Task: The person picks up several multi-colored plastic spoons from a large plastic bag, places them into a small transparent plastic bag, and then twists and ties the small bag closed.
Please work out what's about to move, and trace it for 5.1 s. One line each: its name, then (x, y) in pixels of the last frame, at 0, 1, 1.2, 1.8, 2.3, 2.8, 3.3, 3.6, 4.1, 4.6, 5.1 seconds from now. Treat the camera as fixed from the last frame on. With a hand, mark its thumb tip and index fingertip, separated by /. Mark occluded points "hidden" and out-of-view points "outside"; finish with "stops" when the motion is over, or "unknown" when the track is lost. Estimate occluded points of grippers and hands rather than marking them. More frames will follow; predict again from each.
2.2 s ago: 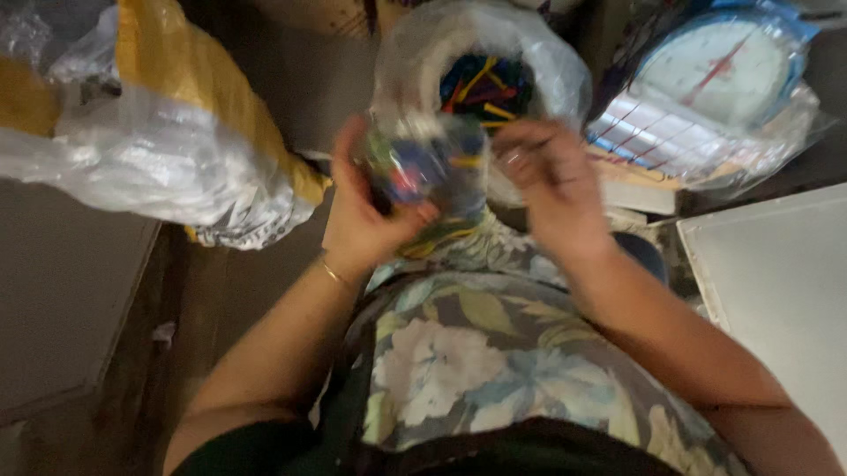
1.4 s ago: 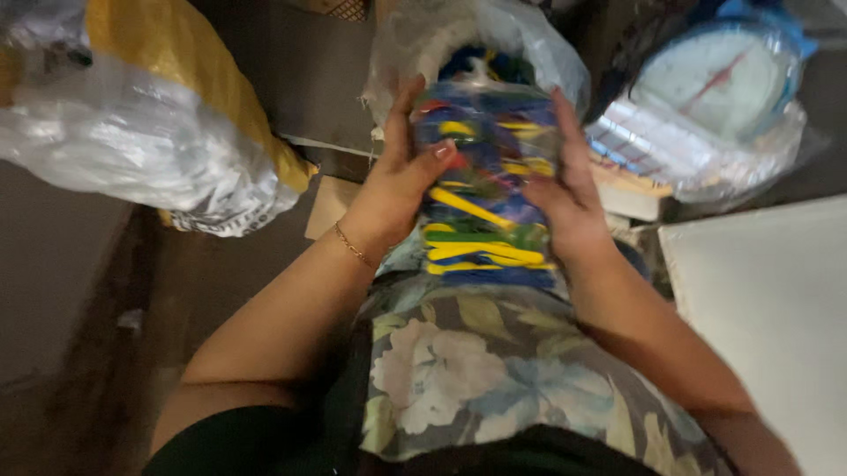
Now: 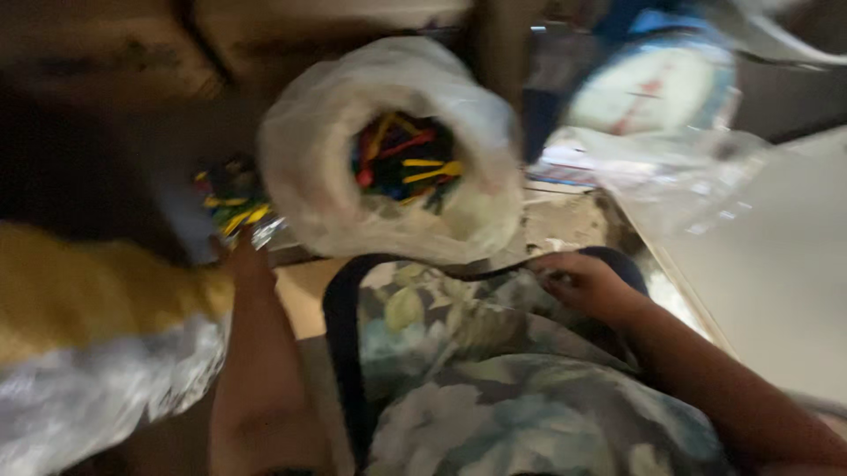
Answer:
small clear plastic bag: hidden (632, 121) (646, 121) outside (700, 295) (498, 324) (498, 310) (532, 306) (510, 291) (521, 289) (529, 294)
left hand: (245, 228)/(222, 224) (626, 166)/(649, 88) (635, 173)/(682, 86) (704, 256)/(735, 126) (500, 350)/(501, 329) (450, 315)/(429, 326) (457, 288)/(434, 295) (510, 377)/(507, 322) (477, 332)/(461, 320) (482, 328)/(480, 288) (476, 326)/(494, 333)
right hand: (546, 286)/(533, 269) (626, 139)/(634, 109) (640, 137)/(638, 127) outside outside (562, 313)/(562, 295) (579, 314)/(553, 283) (547, 276)/(547, 243) (564, 290)/(557, 256) (558, 292)/(559, 243) (558, 287)/(581, 234)

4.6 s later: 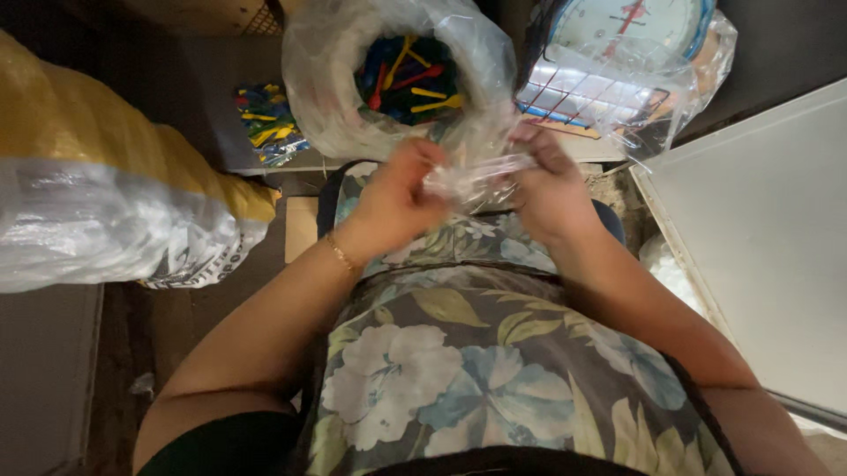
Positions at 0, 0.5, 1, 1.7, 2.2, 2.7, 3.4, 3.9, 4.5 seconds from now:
small clear plastic bag: (476, 169) (479, 168) (450, 173) (394, 89) (385, 81) (385, 68) (428, 110) (397, 94) (375, 73)
left hand: (439, 200)/(438, 156) (432, 192)/(442, 191) (415, 194)/(431, 158) (415, 118)/(378, 93) (402, 108)/(364, 90) (399, 94)/(368, 66) (416, 131)/(416, 117) (406, 119)/(377, 88) (385, 101)/(358, 77)
right hand: (510, 180)/(515, 135) (511, 176)/(526, 114) (488, 189)/(457, 169) (452, 133)/(448, 124) (427, 157)/(431, 154) (447, 107)/(446, 102) (436, 109)/(430, 98) (443, 116)/(435, 103) (438, 116)/(441, 97)

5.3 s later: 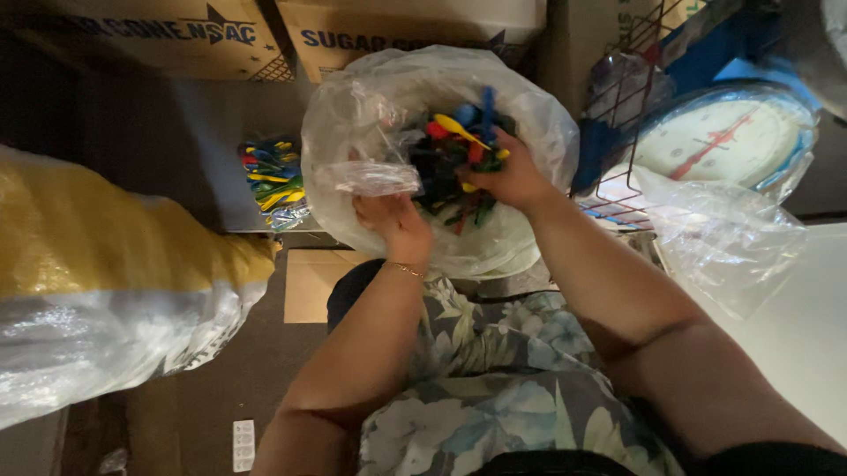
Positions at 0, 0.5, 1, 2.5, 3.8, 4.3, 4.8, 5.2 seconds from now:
small clear plastic bag: (376, 161) (373, 167) (358, 153) (413, 134) (388, 54) (376, 114) (599, 418) (666, 391)
bunch of multicolored plastic spoons: (468, 148) (462, 141) (513, 116) (491, 253) (465, 224) (478, 296) (551, 472) outside
left hand: (403, 187)/(376, 173) (408, 195)/(375, 178) (390, 191)/(378, 179) (455, 199)/(464, 153) (443, 100)/(394, 72) (427, 194)/(387, 135) (573, 469)/(577, 435) outside/(610, 414)
right hand: (461, 177)/(468, 138) (450, 167)/(457, 132) (491, 132)/(492, 114) (484, 265)/(457, 249) (448, 178)/(437, 181) (469, 268)/(445, 257) outside/(504, 439) outside

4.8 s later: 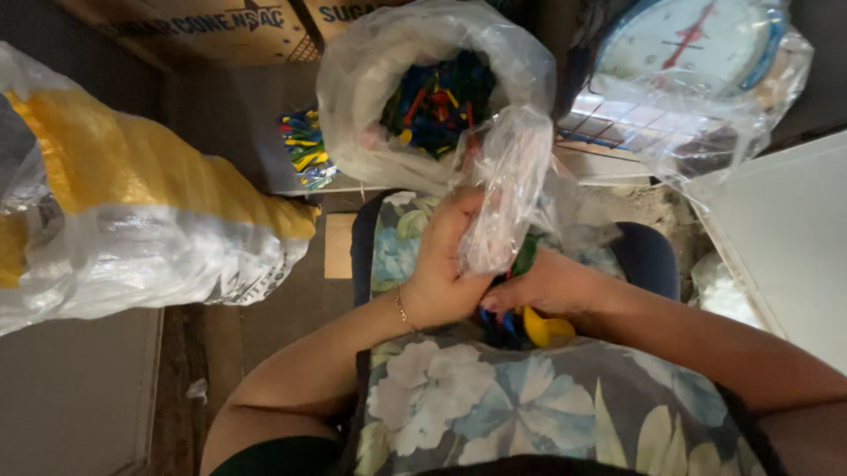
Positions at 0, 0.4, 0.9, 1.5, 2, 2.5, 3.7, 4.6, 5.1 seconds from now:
small clear plastic bag: (510, 188) (567, 164) (467, 112) (429, 160) (456, 131) (623, 243) (532, 210) (408, 194) (536, 80)
bunch of multicolored plastic spoons: (516, 301) (519, 292) (586, 165) (641, 141) (533, 230) (510, 308) (579, 127) (421, 203) (507, 131)
left hand: (499, 244)/(488, 196) (528, 251)/(538, 210) (509, 194)/(520, 168) (477, 224)/(465, 202) (491, 206)/(487, 164) (559, 324)/(581, 264) (538, 222)/(528, 126) (410, 223)/(412, 183) (475, 89)/(506, 65)
right hand: (488, 300)/(478, 280) (506, 317)/(486, 290) (564, 173)/(581, 143) (626, 141)/(640, 112) (518, 255)/(510, 231) (550, 323)/(532, 293) (551, 149)/(584, 114) (449, 227)/(438, 203) (591, 108)/(564, 101)

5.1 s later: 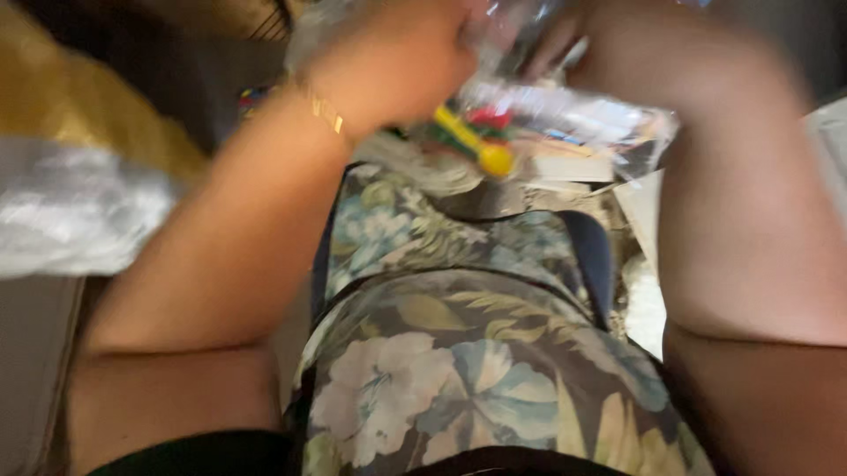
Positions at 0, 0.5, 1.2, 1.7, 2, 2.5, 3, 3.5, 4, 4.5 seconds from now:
small clear plastic bag: (510, 73) outside outside stops
large white plastic bag of spoons: (402, 80) (402, 80) (402, 80) (409, 99) (427, 74) (525, 175) (542, 202) (522, 221) (490, 205) (505, 189)
bunch of multicolored plastic spoons: (479, 130) outside outside outside stops
left hand: (453, 66)/(484, 47) outside (538, 75)/outside (358, 107)/(303, 89) (350, 80)/(354, 87) (339, 46)/(374, 7) (393, 165)/(422, 155) (403, 245)/(426, 212) (320, 166)/(357, 163) (441, 138)/(435, 61)
right hand: (559, 98)/(535, 89) outside (588, 119)/(606, 80) (471, 167)/(503, 158) (506, 83)/(496, 73) (585, 179)/(571, 152) (613, 307)/(618, 266) (615, 231)/(620, 193) (605, 240)/(601, 218) (591, 198)/(612, 132)

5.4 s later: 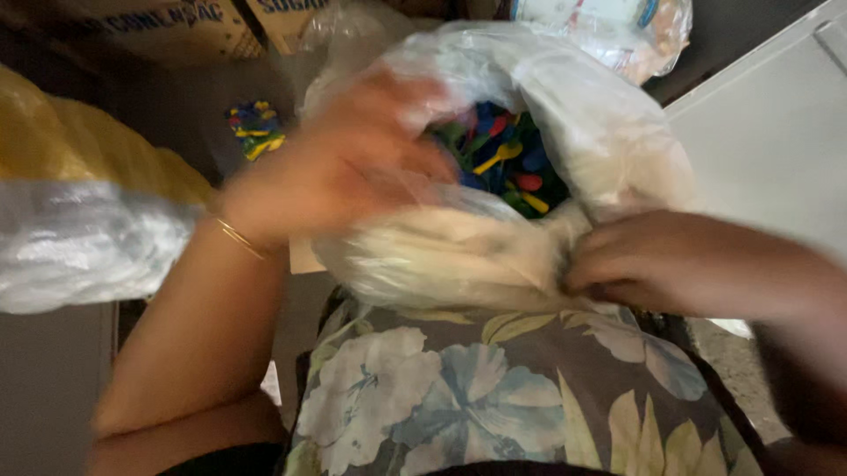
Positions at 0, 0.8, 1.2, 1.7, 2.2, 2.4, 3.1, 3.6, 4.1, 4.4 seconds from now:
bunch of mostly green plastic spoons: hidden hidden hidden (481, 167) (531, 104) (499, 123) (489, 127) (453, 84) (525, 137) (527, 152)
left hand: (413, 209)/(415, 185) (378, 153)/(376, 109) (516, 132)/(511, 96) (458, 179)/(452, 72) (545, 193)/(521, 52) (542, 195)/(492, 79) (534, 156)/(516, 119) (500, 90)/(473, 74) (551, 199)/(538, 127) (525, 211)/(535, 162)
right hand: (591, 304)/(565, 295) (465, 175)/(410, 154) (438, 184)/(398, 173) (504, 160)/(466, 149) (513, 137)/(516, 82) (476, 168)/(487, 112) (468, 206)/(467, 138) (488, 177)/(484, 157) (583, 71)/(577, 72) (582, 156)/(592, 59)

